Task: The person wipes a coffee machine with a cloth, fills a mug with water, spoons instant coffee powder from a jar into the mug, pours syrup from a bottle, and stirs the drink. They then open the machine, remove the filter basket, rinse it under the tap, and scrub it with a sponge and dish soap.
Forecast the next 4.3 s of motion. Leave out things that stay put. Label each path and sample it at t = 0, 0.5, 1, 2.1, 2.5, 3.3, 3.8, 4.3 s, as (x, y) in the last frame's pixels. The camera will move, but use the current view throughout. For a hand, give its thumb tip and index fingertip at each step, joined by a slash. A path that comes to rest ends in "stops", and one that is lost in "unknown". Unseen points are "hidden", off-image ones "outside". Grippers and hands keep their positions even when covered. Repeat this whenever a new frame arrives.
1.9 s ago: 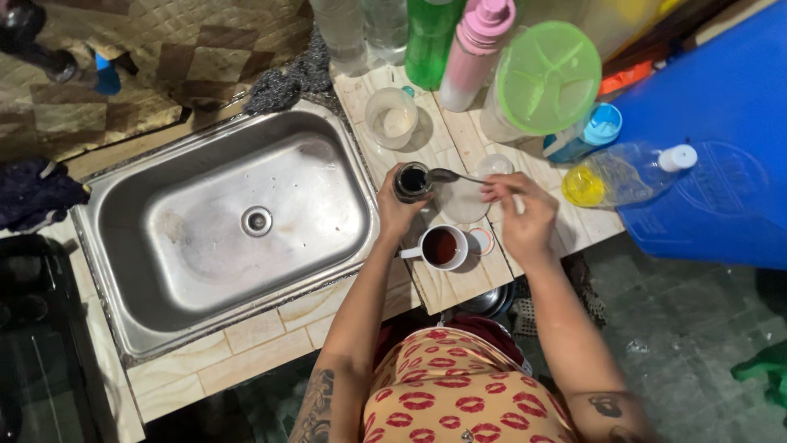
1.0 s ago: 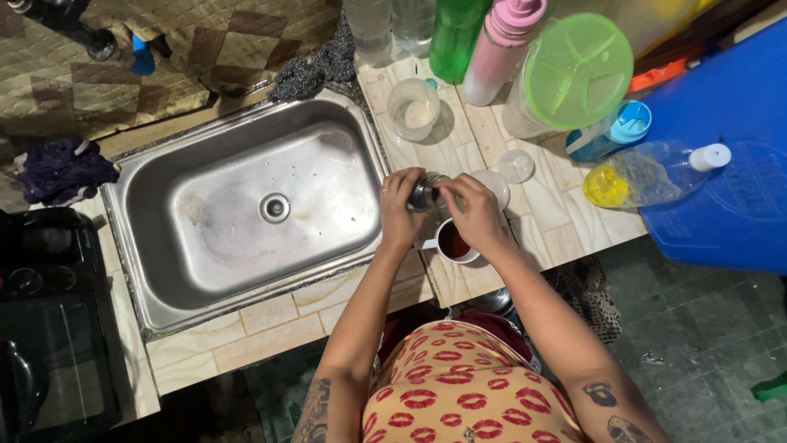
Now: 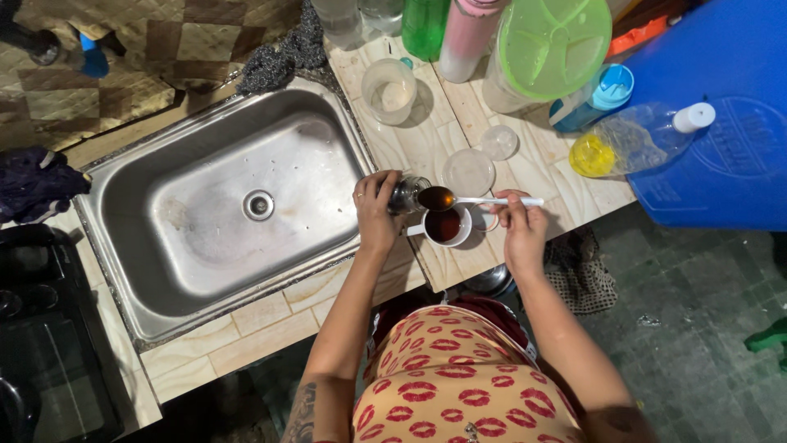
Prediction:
small glass coffee jar: (408, 194) (406, 196) (414, 201) (407, 200) (410, 201) (414, 201) (406, 198) (413, 164)
metal spoon: (477, 201) (486, 221) (459, 204) (496, 220) (482, 222) (462, 203) (497, 218) (481, 235)
left hand: (402, 213)/(398, 173) (401, 213)/(397, 175) (410, 215)/(406, 177) (404, 214)/(398, 177) (405, 215)/(400, 178) (407, 224)/(407, 180) (402, 215)/(397, 177) (431, 180)/(407, 145)
right hand: (512, 196)/(498, 197) (518, 225)/(507, 224) (480, 205)/(472, 204) (531, 219)/(516, 218) (512, 240)/(502, 232) (486, 199)/(473, 201) (529, 216)/(513, 216) (494, 250)/(493, 251)

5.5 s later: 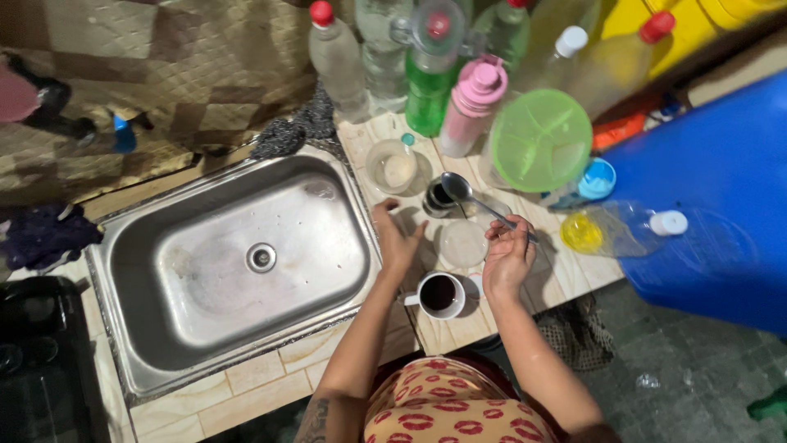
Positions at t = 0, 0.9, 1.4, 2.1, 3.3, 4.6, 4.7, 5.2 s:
metal spoon: (487, 208) (443, 230) (410, 287) (411, 294) (424, 296) (452, 306) (448, 309) (409, 285)
clear plastic tub of pale powder: (392, 166) (374, 211) (364, 295) (366, 298) (369, 290) (362, 281) (363, 283) (367, 290)
left hand: (428, 221)/(392, 197) (394, 229)/(349, 194) (383, 309)/(340, 273) (382, 312)/(345, 273) (384, 308)/(350, 266) (377, 302)/(344, 256) (379, 302)/(345, 256) (377, 307)/(352, 260)
right hand: (525, 225)/(511, 219) (479, 237)/(465, 235) (439, 288)/(425, 289) (442, 296)/(428, 296) (450, 311)/(437, 303) (480, 333)/(466, 322) (470, 342)/(459, 328) (425, 292)/(414, 288)

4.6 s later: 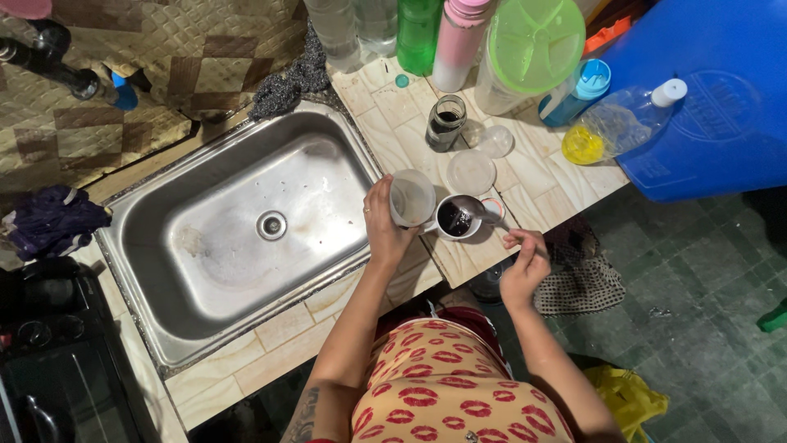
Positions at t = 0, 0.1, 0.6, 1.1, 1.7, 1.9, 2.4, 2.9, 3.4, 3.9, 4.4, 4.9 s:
metal spoon: (496, 221) (494, 222) (450, 208) (467, 211) (501, 222) (494, 226) (480, 214) (484, 217) (490, 215) (499, 229) (499, 229) hidden
clear plastic tub of pale powder: (411, 198) (412, 200) (419, 201) (416, 201) (413, 198) (412, 198) (413, 188) (417, 183) (415, 178) (422, 198) (422, 198) hidden
left hand: (419, 227)/(388, 178) (422, 227)/(390, 178) (423, 230)/(400, 177) (424, 227)/(396, 178) (425, 225)/(391, 176) (424, 225)/(389, 176) (427, 210)/(385, 170) (433, 203)/(391, 165) (434, 200)/(384, 162) (363, 258)/(323, 238) (265, 341)/(218, 340) (27, 408)/outside
right hand: (529, 238)/(512, 233) (522, 244)/(507, 237) (469, 210)/(456, 210) (502, 212)/(487, 211) (526, 235)/(512, 232) (505, 243)/(500, 238) (502, 201)/(491, 206) (498, 206)/(491, 208) (525, 214)/(519, 197) (437, 212)/(443, 184) (280, 317)/(260, 289) (80, 338)/(55, 315)

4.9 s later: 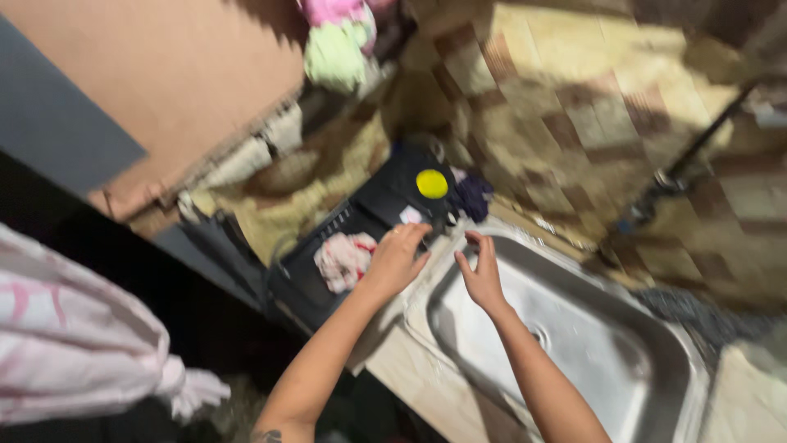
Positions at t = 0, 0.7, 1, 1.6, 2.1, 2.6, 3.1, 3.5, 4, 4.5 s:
coffee pot with white filter basket: hidden (435, 173) (436, 172) (440, 194) stops
left hand: (427, 256)/(427, 231) (376, 201)/(386, 182) (375, 201)/(387, 183) (390, 205)/(391, 176) (423, 220)/(401, 168) (425, 222)/(407, 170) (417, 227)/(407, 189) (420, 221)/(413, 180) (430, 216)/(442, 167) (425, 219)/(436, 174)
right hand: (456, 253)/(467, 232) (431, 186)/(439, 172) (433, 187)/(438, 175) (435, 226)/(457, 192) (416, 216)/(457, 182) (420, 212)/(456, 177) (417, 207)/(451, 180) (416, 198)/(461, 183) (415, 201)/(457, 181) (418, 202)/(447, 183)

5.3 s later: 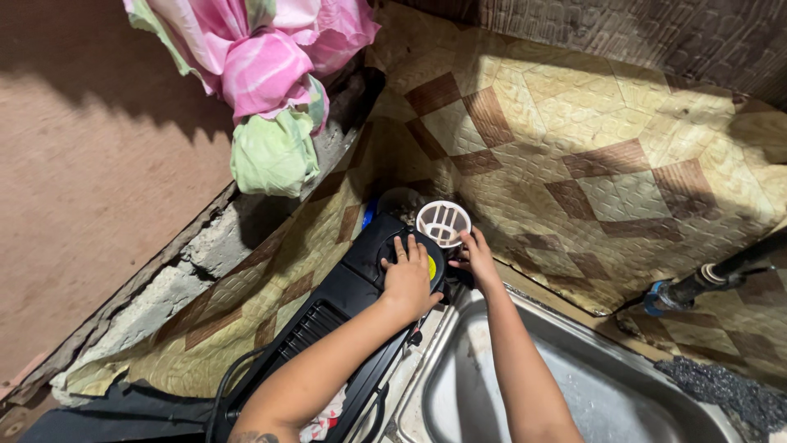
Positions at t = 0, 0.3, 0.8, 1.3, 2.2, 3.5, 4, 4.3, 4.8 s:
coffee pot with white filter basket: (443, 225) (436, 219) (457, 198) (534, 276) (637, 397) (706, 369) (734, 362) (721, 366) (710, 381)
left hand: (440, 299)/(418, 244) (437, 301)/(418, 245) (441, 301)/(418, 244) (524, 335)/(483, 260) (617, 411)/(584, 373) (693, 388)/(656, 346) (687, 374)/(654, 336) (676, 372)/(648, 338) (672, 385)/(657, 349)
right hand: (464, 234)/(464, 227) (462, 216)/(453, 219) (487, 199)/(476, 198) (570, 273)/(550, 266) (702, 363)/(691, 349) (724, 363)/(711, 354) (745, 398)/(731, 385) (739, 418)/(716, 393) (743, 379)/(767, 363)

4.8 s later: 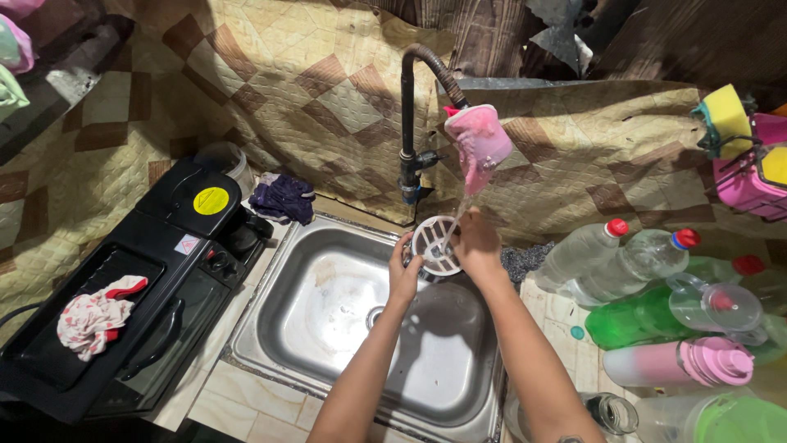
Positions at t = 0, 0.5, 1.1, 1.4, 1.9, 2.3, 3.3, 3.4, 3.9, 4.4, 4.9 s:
coffee pot with white filter basket: (438, 246) (438, 245) (461, 249) (467, 258) (438, 262) (433, 263) (416, 286) (415, 287) (418, 295) (423, 306) (423, 306)
yellow and green sponge: (726, 122) (726, 122) (726, 122) (720, 122) (571, 197) (486, 229) (442, 274) (440, 278) (434, 276) hidden hidden
left hand: (420, 258)/(413, 236) (418, 260)/(411, 240) (436, 262)/(432, 239) (441, 269)/(437, 247) (416, 276)/(409, 256) (412, 279)/(403, 258) (404, 291)/(393, 269) (404, 291)/(392, 271) (419, 299)/(395, 280) (448, 184)/(434, 154) (447, 174)/(429, 166)
right hand: (451, 237)/(461, 221) (447, 233)/(454, 219) (675, 154)/(742, 124) (695, 142)/(735, 123) (594, 196)/(577, 185) (490, 230)/(485, 210) (430, 278)/(440, 267) (429, 283)/(438, 272) (425, 278)/(433, 261) (428, 269)/(430, 264) (436, 264)/(443, 255)

